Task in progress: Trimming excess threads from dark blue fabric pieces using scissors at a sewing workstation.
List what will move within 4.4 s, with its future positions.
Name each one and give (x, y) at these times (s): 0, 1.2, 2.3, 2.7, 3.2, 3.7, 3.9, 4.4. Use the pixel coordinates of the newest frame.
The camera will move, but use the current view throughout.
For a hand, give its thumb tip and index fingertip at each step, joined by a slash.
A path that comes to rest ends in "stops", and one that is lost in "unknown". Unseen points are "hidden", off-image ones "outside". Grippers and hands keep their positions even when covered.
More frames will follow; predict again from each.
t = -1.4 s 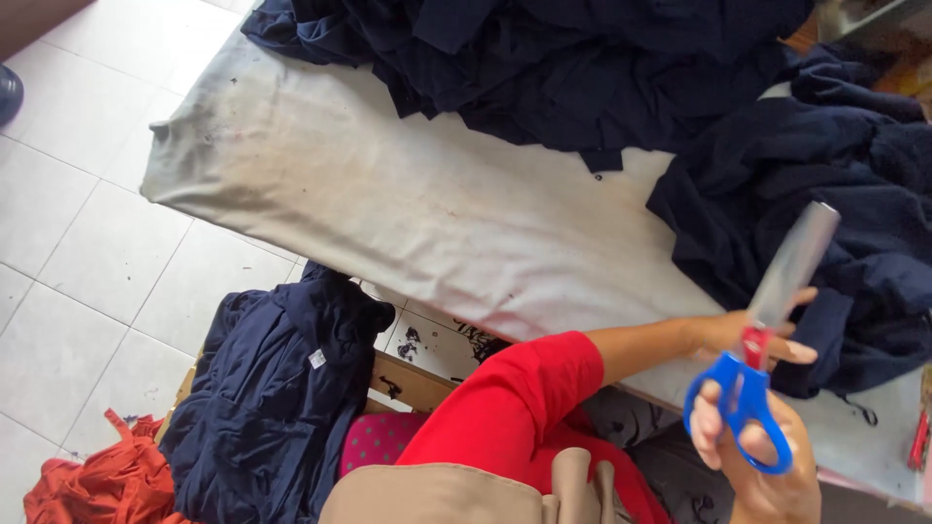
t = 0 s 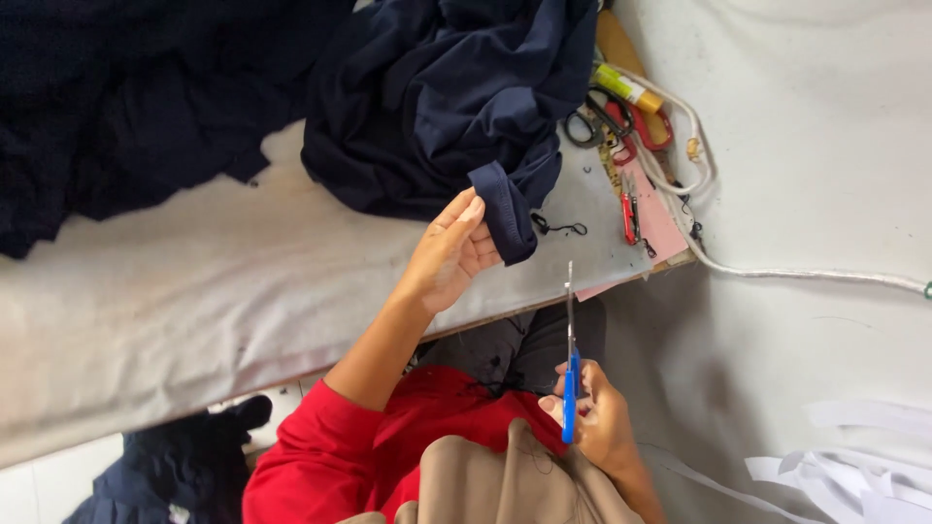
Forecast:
blue-handled scissors: (571, 354) (561, 318) (548, 291) (503, 209) (521, 228) (531, 233) (536, 240) (540, 238)
navy long-sleeved shirt: (444, 109) (434, 104) (438, 105) (441, 78) (437, 75) stops
left hand: (482, 202)/(499, 196) (484, 221)/(456, 238) (474, 212)/(481, 187) (410, 133)/(406, 100) (437, 134)/(445, 114) (453, 143)/(461, 128) (454, 145)/(466, 129) (464, 152)/(477, 128)
right hand: (545, 398)/(558, 377) (548, 356)/(585, 351) (546, 329)/(572, 322) (504, 256)/(528, 245) (503, 263)/(545, 253) (520, 270)/(558, 264) (552, 280)/(562, 275) (537, 270)/(565, 275)

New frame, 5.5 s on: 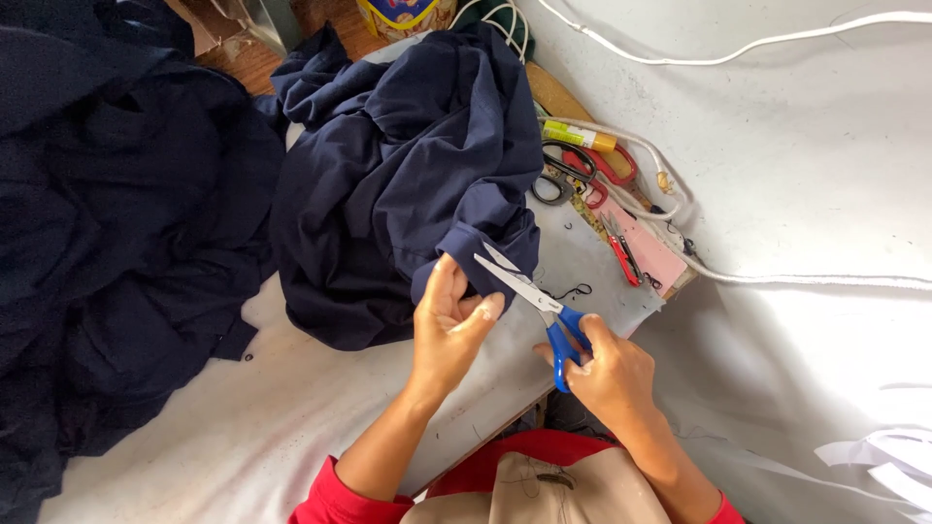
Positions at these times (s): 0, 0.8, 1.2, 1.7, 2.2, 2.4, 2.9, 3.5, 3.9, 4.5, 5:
blue-handled scissors: (548, 306) (551, 307) (549, 304) (556, 306) (560, 306) (562, 310) (582, 301) (524, 332) (560, 261) (576, 240) (553, 191)
left hand: (501, 296)/(462, 235) (509, 295)/(472, 237) (521, 307)/(481, 245) (522, 319)/(481, 250) (528, 329)/(482, 253) (527, 329)/(484, 254) (507, 304)/(495, 251) (472, 274)/(480, 270) (461, 278)/(472, 266) (461, 284)/(473, 278) (493, 302)/(502, 298)
right hand: (557, 348)/(576, 338) (560, 347)/(581, 339) (544, 345)/(578, 340) (555, 346)/(587, 345) (558, 346)/(589, 344) (579, 352)/(588, 344) (542, 333)/(566, 312) (529, 349)/(538, 349) (511, 326)/(518, 315) (513, 294)/(524, 278) (507, 243)/(525, 226)

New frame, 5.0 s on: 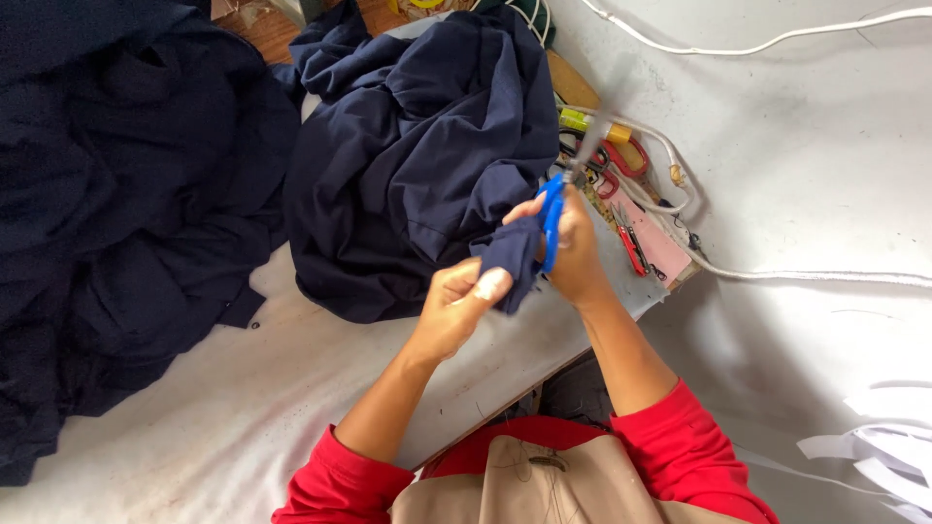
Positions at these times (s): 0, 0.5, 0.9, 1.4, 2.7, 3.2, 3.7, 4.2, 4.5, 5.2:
blue-handled scissors: (571, 175) (589, 285) (567, 318) (568, 314) (566, 309) (579, 294) stops
left hand: (504, 281)/(513, 278) (448, 238)/(460, 203) (451, 231)/(476, 212) (432, 232)/(448, 198) (443, 234)/(486, 220) (465, 244)/(503, 238) (481, 256)/(493, 259) (481, 266)/(488, 252) (509, 273)/(512, 243) (504, 272)/(497, 237)
right hand: (522, 224)/(540, 208) (570, 340)/(592, 316) (565, 366)/(590, 352) (568, 359)/(601, 339) (558, 360)/(599, 341) (607, 333)/(614, 329) (594, 332)/(611, 329) (614, 330)/(617, 329) (594, 325)/(612, 330) (597, 326)/(615, 333)

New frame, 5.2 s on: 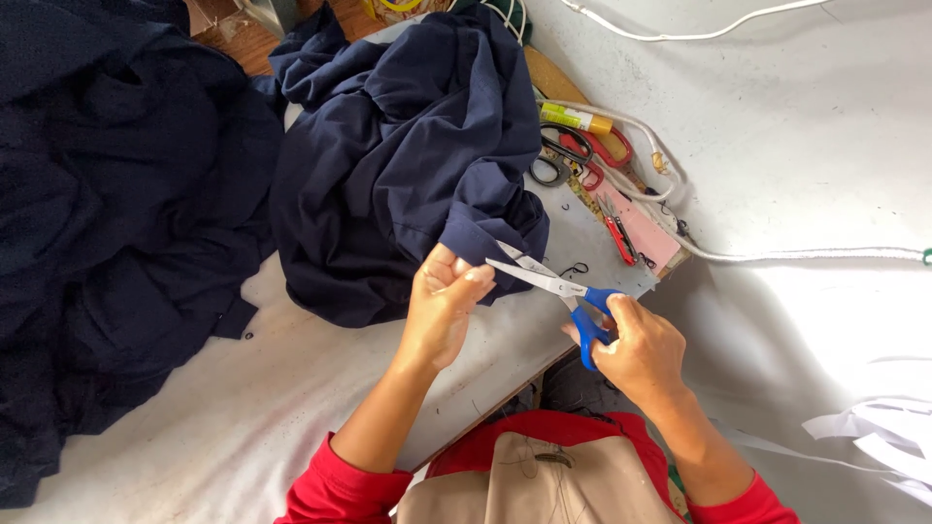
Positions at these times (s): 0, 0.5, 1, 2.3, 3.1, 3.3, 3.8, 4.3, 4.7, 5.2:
blue-handled scissors: (566, 290) (569, 290) (578, 298) (571, 289) (572, 295) (574, 293) (602, 248) (589, 305) (564, 331) (592, 345)
navy long-sleeved shirt: (408, 162) (409, 162) (408, 162) (408, 166) (406, 166) (404, 166) (414, 176) (413, 196) (410, 201) (392, 199)
left hand: (489, 268)/(481, 234) (508, 277)/(499, 230) (498, 268)/(486, 228) (533, 300)/(498, 235) (536, 312)/(523, 285) (541, 317)/(532, 300) (467, 295)/(490, 259) (489, 370)/(507, 342) (480, 373)/(486, 356) (277, 378)/(274, 363)
right hand: (586, 317)/(604, 323) (579, 318)/(608, 323) (612, 339)/(617, 336) (589, 321)/(603, 325) (580, 330)/(598, 330) (572, 331)/(596, 339) (529, 304)/(542, 283) (526, 376)/(530, 352) (566, 342)/(572, 343) (552, 372)/(570, 366)

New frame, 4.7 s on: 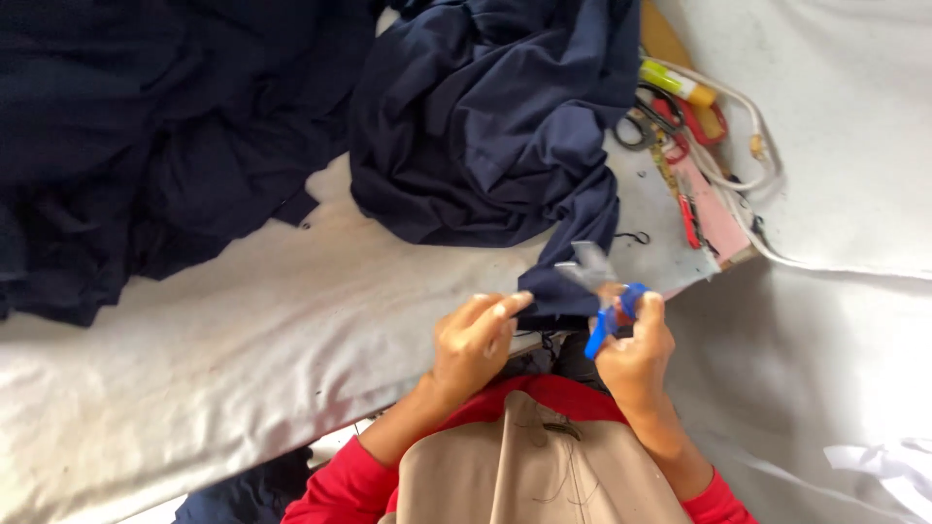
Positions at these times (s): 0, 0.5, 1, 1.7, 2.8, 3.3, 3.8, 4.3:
blue-handled scissors: (607, 295) (635, 314) (637, 227) (658, 188) (713, 251) (639, 174) stops
navy long-sleeved shirt: (492, 124) (491, 101) (491, 91) (530, 68) (495, 130) (481, 124) (460, 128) (459, 126)
left hand: (518, 312)/(528, 296) (341, 251)/(344, 234) (346, 38)/(361, 61) (476, 42)/(482, 44) (607, 326)/(615, 321) (538, 186)/(544, 171) (525, 185)/(530, 175) (548, 197)/(532, 145)
right hand: (606, 307)/(614, 308) (587, 331)/(606, 329) (588, 257)/(602, 242) (615, 209)/(626, 204) (680, 266)/(692, 259) (664, 222)/(672, 207) (589, 225)/(594, 207) (591, 191)/(587, 199)

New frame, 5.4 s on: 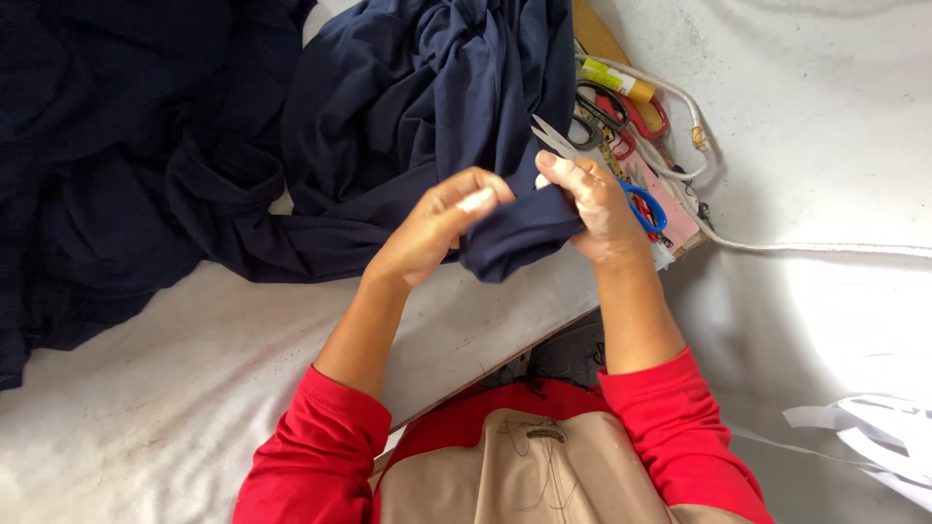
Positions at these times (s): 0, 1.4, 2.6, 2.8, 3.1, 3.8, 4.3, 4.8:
blue-handled scissors: (600, 172) (628, 226) (624, 266) (620, 265) (625, 261) (629, 267) (605, 263) (597, 255)
left hand: (490, 191)/(504, 190) (484, 188)/(485, 160) (520, 212)/(519, 168) (519, 212)/(521, 169) (526, 216)/(527, 172) (527, 213)/(532, 174) (548, 228)/(543, 187) (548, 231)/(540, 182)
right hand: (545, 156)/(557, 194) (646, 276)/(661, 247) (642, 308)/(659, 292) (650, 307)/(666, 290) (656, 306)/(672, 287) (646, 311)/(665, 289) (607, 313)/(636, 299) (595, 300)/(625, 293)

